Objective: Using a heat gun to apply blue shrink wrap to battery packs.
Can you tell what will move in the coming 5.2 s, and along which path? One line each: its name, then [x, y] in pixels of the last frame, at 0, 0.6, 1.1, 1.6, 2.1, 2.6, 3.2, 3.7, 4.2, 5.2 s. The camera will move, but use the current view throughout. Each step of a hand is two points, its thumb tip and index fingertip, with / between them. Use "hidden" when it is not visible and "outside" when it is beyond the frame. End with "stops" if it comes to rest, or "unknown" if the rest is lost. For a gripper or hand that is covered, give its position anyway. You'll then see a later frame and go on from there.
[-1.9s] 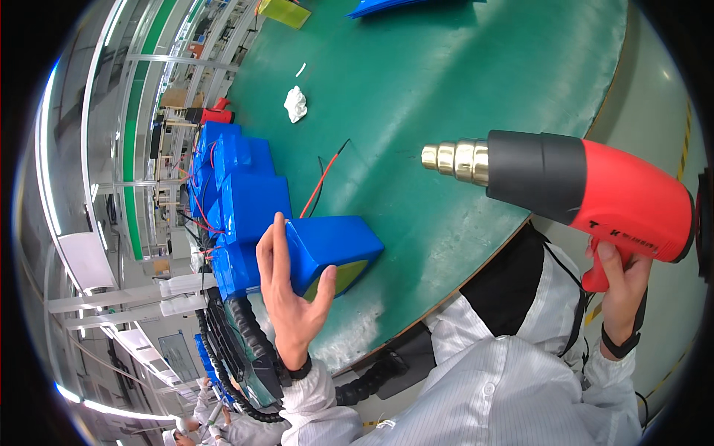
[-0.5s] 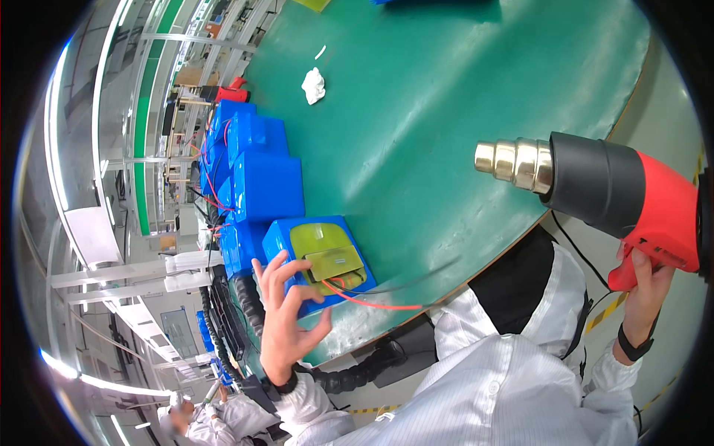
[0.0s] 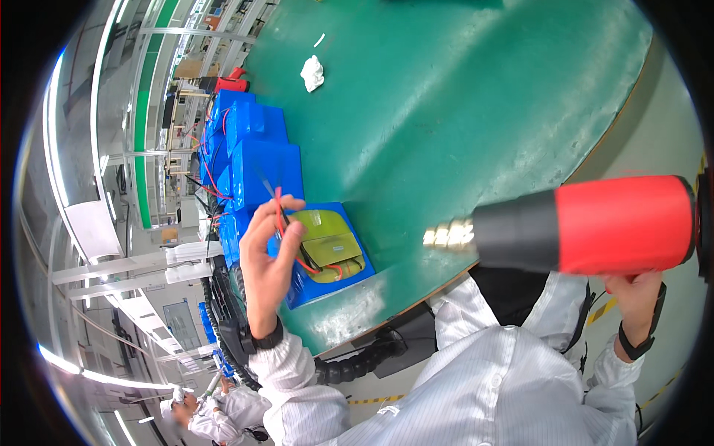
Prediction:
red and black heat gun: [580, 229] [509, 276] [518, 282] [489, 254] [487, 247] [485, 247] [492, 264] [492, 275] [486, 289] [560, 197]
blue-wrapped battery pack: [326, 252] [321, 254] [322, 256] [317, 287] stops
left hand: [297, 226]/[298, 232] [274, 206]/[283, 212] [269, 208]/[280, 211] [257, 270]/[259, 283] [258, 269]/[261, 283] [260, 268]/[260, 283] [258, 270]/[259, 284] [259, 269]/[260, 284] [259, 269]/[261, 283] [257, 247]/[265, 261]
right hand: [601, 275]/[614, 244] [528, 318]/[539, 276] [542, 319]/[550, 283] [509, 299]/[518, 265] [505, 291]/[516, 259] [509, 292]/[521, 254] [522, 304]/[538, 263] [523, 320]/[530, 283] [508, 333]/[512, 300] [585, 255]/[600, 225]

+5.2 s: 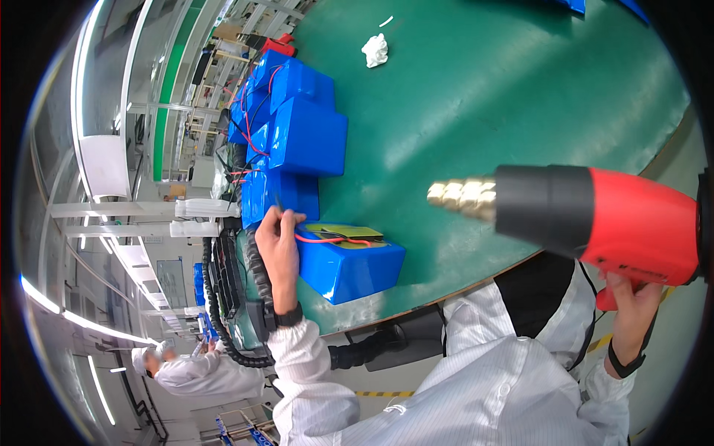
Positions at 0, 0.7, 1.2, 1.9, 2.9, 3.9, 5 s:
red and black heat gun: [597, 217] [645, 183] [618, 201] [546, 231] [566, 209] [597, 193] [615, 189]
blue-wrapped battery pack: [349, 262] [364, 229] [360, 232] [360, 232] [356, 232] [361, 232] [355, 234]
left hand: [289, 210]/[293, 227] [350, 232]/[351, 206] [340, 250]/[333, 199] [332, 230]/[322, 192] [304, 222]/[313, 198] [345, 211]/[325, 166] [334, 287]/[296, 248]
right hand: [611, 275]/[626, 250] [650, 237]/[650, 230] [631, 251]/[640, 240] [555, 278]/[566, 252] [574, 272]/[591, 244] [608, 250]/[618, 234] [626, 242]/[633, 232]

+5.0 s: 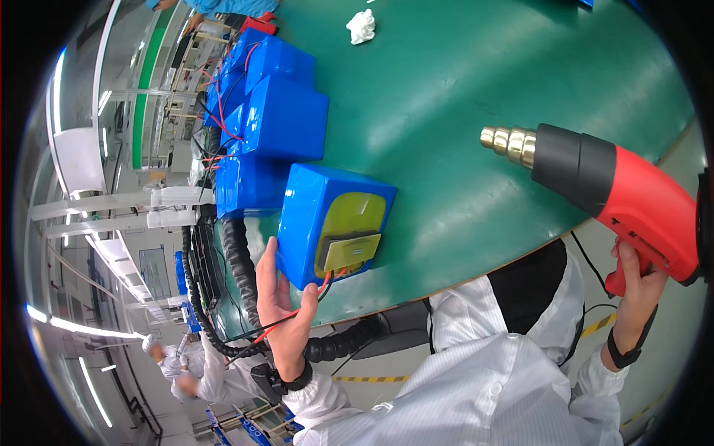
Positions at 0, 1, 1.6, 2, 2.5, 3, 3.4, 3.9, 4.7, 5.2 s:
red and black heat gun: [616, 187] [664, 121] hidden hidden hidden hidden hidden hidden hidden hidden
blue-wrapped battery pack: [335, 225] [356, 174] [379, 167] [386, 167] [383, 168] [377, 169] [382, 169] [386, 173] [390, 166] [391, 166]
left hand: [313, 283]/[271, 242] [364, 242]/[301, 196] [379, 263]/[354, 230] [386, 262]/[362, 231] [384, 263]/[359, 231] [377, 265]/[354, 230] [387, 260]/[367, 234] [388, 259]/[384, 242] [390, 256]/[381, 247] [391, 257]/[379, 246]

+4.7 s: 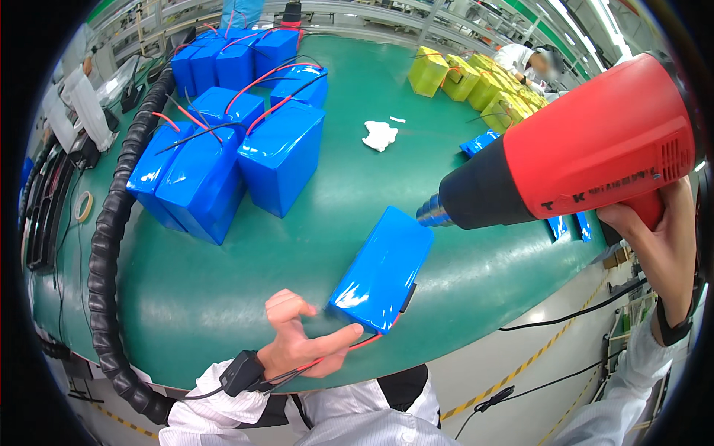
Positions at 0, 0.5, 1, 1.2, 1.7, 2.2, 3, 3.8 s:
red and black heat gun: [569, 156] [570, 149] [592, 203] [589, 232] [547, 288] [495, 304] [489, 305] [485, 308]
blue-wrapped battery pack: [383, 271] [381, 271] [375, 269] [373, 266] [320, 240] [305, 222] [300, 220] [310, 223]
left hand: [334, 342]/[357, 333] [335, 343]/[354, 332] [349, 342]/[318, 309] [362, 335]/[321, 288] [254, 254]/[263, 205] [246, 209]/[260, 181] [253, 211]/[258, 171] [264, 212]/[268, 162]
right hand: [607, 207]/[630, 149] [608, 210]/[630, 153] [616, 250]/[636, 216] [604, 276]/[626, 246] [550, 321]/[562, 304] [493, 334]/[506, 317] [485, 336]/[498, 318] [484, 336]/[499, 320]

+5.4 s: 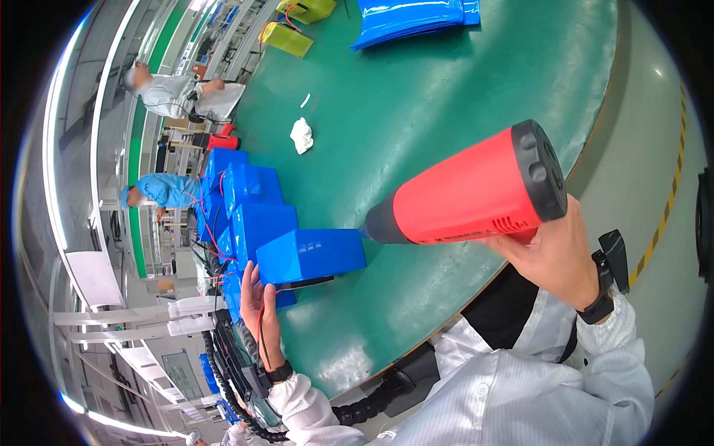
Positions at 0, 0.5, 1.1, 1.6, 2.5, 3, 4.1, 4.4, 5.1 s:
red and black heat gun: [463, 198] [466, 195] [462, 194] [466, 192] [519, 201] [558, 128] [509, 10] [520, 12] [514, 4]
blue-wrapped battery pack: [311, 255] [310, 254] [308, 255] [308, 255] [320, 217] [326, 213] [326, 211] [331, 206] [329, 199]
left hand: [270, 286]/[248, 262] [267, 279]/[242, 253] [265, 271]/[240, 243] [266, 269]/[239, 242] [283, 195]/[271, 162] [291, 179]/[264, 158] [319, 185]/[304, 157] [320, 191]/[304, 157] [313, 205]/[295, 165]
right hand: [482, 237]/[495, 207] [485, 240]/[498, 198] [480, 240]/[493, 203] [485, 238]/[496, 197] [540, 248]/[553, 214] [586, 172]/[579, 170] [545, 5]/[529, 52] [550, 12]/[524, 47] [531, 31]/[521, 49]

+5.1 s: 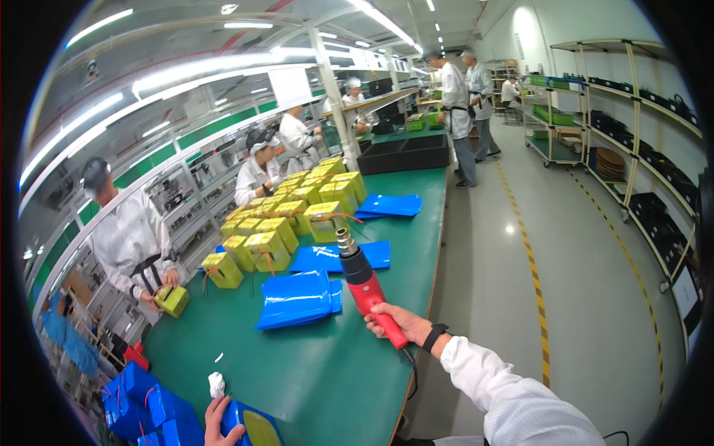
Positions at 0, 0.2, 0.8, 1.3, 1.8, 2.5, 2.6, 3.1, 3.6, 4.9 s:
red and black heat gun: [364, 288] [367, 287] [370, 273] [360, 280] stops
blue-wrapped battery pack: [252, 427] [254, 432] [255, 432] [253, 432] [264, 430] [305, 433] [301, 437] [282, 438] [273, 438] outside
blue shrink wrap sleeve: [295, 299] [295, 299] [295, 299] [295, 299] [295, 299] [295, 299] [295, 299] [295, 299] [295, 299] [237, 387]
left hand: [240, 430]/[226, 400] [247, 435]/[227, 402] [235, 445]/[239, 429] outside/[248, 431] [277, 445]/[252, 440] [280, 441]/[280, 421] [277, 444]/[269, 422] outside/[246, 426] outside outside/[202, 414]
right hand: [374, 305]/[370, 318] [377, 307]/[371, 316] [382, 283]/[393, 289] [265, 439]/[266, 402] [274, 438]/[247, 392] [322, 418]/[311, 375] [326, 425]/[313, 376] [333, 441]/[295, 395] [314, 368]/[298, 346] [289, 390]/[287, 377]

